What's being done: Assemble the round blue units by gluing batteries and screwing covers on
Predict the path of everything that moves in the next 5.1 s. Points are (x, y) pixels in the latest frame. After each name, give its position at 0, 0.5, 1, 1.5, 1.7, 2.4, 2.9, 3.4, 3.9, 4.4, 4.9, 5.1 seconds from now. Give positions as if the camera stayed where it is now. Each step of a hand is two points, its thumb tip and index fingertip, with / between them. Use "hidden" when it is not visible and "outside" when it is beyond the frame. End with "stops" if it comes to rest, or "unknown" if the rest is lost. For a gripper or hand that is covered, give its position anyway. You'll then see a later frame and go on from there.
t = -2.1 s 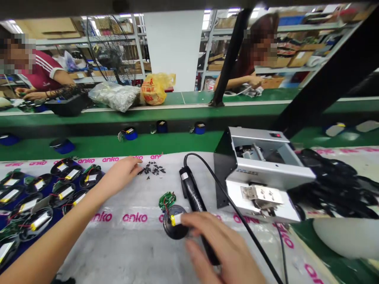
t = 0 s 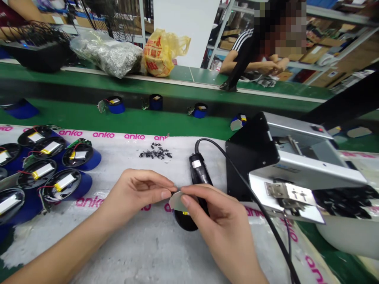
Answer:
round blue unit with battery: (187, 216) (187, 216) (187, 212) (190, 211) (191, 211) (189, 212) (193, 211) (192, 211) (193, 211) (195, 213) (192, 217) (192, 218)
round green circuit board: (179, 202) (182, 199) (199, 212) (205, 228) (201, 231) (188, 210) (192, 211) (200, 211) (201, 212) (201, 213) (193, 216) (193, 216)
round black cover: hidden hidden hidden hidden hidden hidden hidden hidden hidden outside (248, 239) (225, 234)
left hand: (174, 194)/(175, 188) (177, 187)/(173, 175) (189, 239)/(194, 177) (193, 220)/(198, 193) (197, 203)/(201, 196) (187, 205)/(196, 194) (195, 203)/(198, 194) (203, 207)/(193, 194) (208, 209)/(193, 194) (203, 208)/(195, 196) (194, 216)/(199, 203) (194, 217)/(199, 204)
right hand: (184, 196)/(177, 194) (182, 205)/(176, 185) (203, 212)/(196, 190) (210, 234)/(204, 210) (208, 242)/(200, 215) (197, 224)/(189, 213) (202, 224)/(192, 212) (220, 229)/(216, 213) (316, 227)/(311, 232) outside (240, 250)/(242, 211) (216, 249)/(221, 223)

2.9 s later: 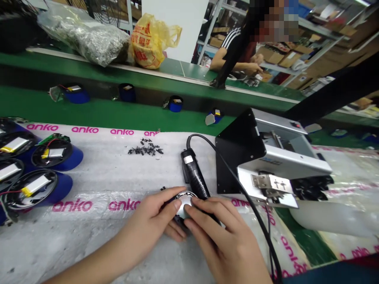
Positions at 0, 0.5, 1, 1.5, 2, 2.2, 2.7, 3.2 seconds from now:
round blue unit with battery: (185, 207) (187, 207) (191, 208) (190, 210) (183, 213) (184, 213) (182, 214) (176, 214)
round black cover: hidden hidden hidden outside (238, 230) (217, 227) (205, 226) (185, 215)
left hand: (187, 198)/(190, 189) (195, 203)/(185, 189) (200, 204)/(184, 190) (195, 203)/(187, 192) (186, 212)/(192, 198) (186, 212)/(191, 199) (186, 214)/(193, 199) (175, 207)/(194, 196)
right hand: (194, 219)/(185, 208) (212, 222)/(208, 208) (291, 212)/(287, 217) outside/(332, 267) (231, 241)/(234, 204) (208, 241)/(213, 217) (206, 238)/(199, 209) (191, 231)/(174, 196)

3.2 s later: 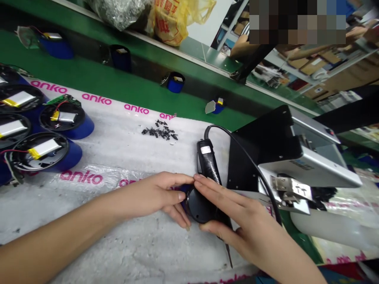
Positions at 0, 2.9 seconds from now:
left hand: (190, 195)/(210, 188) (214, 212)/(209, 191)

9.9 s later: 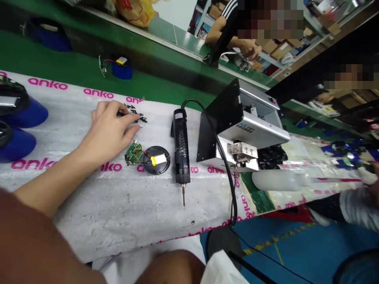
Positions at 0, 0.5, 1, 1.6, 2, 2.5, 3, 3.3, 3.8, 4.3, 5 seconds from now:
round green circuit board: (134, 152) (134, 152) (134, 152) (147, 157) (145, 140) (146, 147) (143, 147) (141, 147) (162, 149) (169, 161) (163, 165)
left hand: (136, 122)/(138, 117) (139, 123)/(137, 122) (128, 125)/(128, 126) (129, 131)/(131, 126) (135, 134)/(136, 132) (137, 131)/(138, 140) (136, 127)/(134, 143) (137, 134)/(133, 146) (155, 177)/(158, 131) (153, 164)/(160, 142) (159, 150)/(162, 145)

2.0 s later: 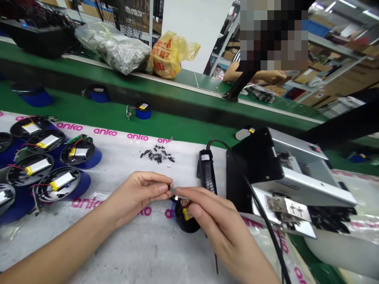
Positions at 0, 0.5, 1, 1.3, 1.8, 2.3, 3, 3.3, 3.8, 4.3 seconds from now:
round blue unit with battery: (188, 216) (188, 216) (188, 216) (186, 212) (183, 207) (183, 206) (184, 205) (183, 203) (183, 206) (185, 206)
round green circuit board: (182, 197) (182, 201) (179, 201) (177, 201) (198, 206) (203, 217) (197, 220) (197, 213) (186, 204) (188, 205)
left hand: (173, 188)/(171, 182) (174, 184)/(173, 191) (175, 183)/(170, 195) (172, 185)/(168, 197) (187, 233)/(189, 178) (186, 218)/(189, 187) (190, 200)/(191, 190) (189, 203)/(192, 194) (176, 211)/(190, 189) (184, 200)/(190, 188)
right hand: (190, 206)/(175, 196) (183, 212)/(178, 194) (181, 212)/(177, 194) (179, 211)/(176, 194) (194, 211)/(188, 186) (201, 227)/(201, 205) (197, 229)/(195, 208) (199, 221)/(189, 198) (190, 212)/(183, 207) (196, 212)/(183, 204)

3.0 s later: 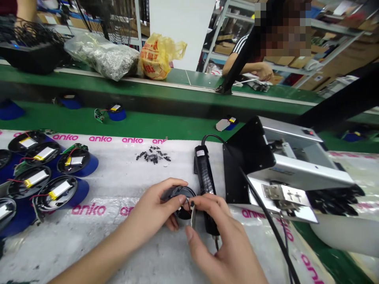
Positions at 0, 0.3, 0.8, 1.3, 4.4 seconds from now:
round green circuit board: (193, 216) (192, 208) (183, 201) (184, 202) (183, 205)
left hand: (187, 196)/(188, 187) (185, 200)/(189, 191) (172, 208)/(187, 186) (180, 197)/(187, 185) (194, 204)/(185, 191)
right hand: (195, 224)/(190, 204) (195, 216)/(184, 194) (186, 208)/(179, 205) (192, 208)/(178, 202) unknown

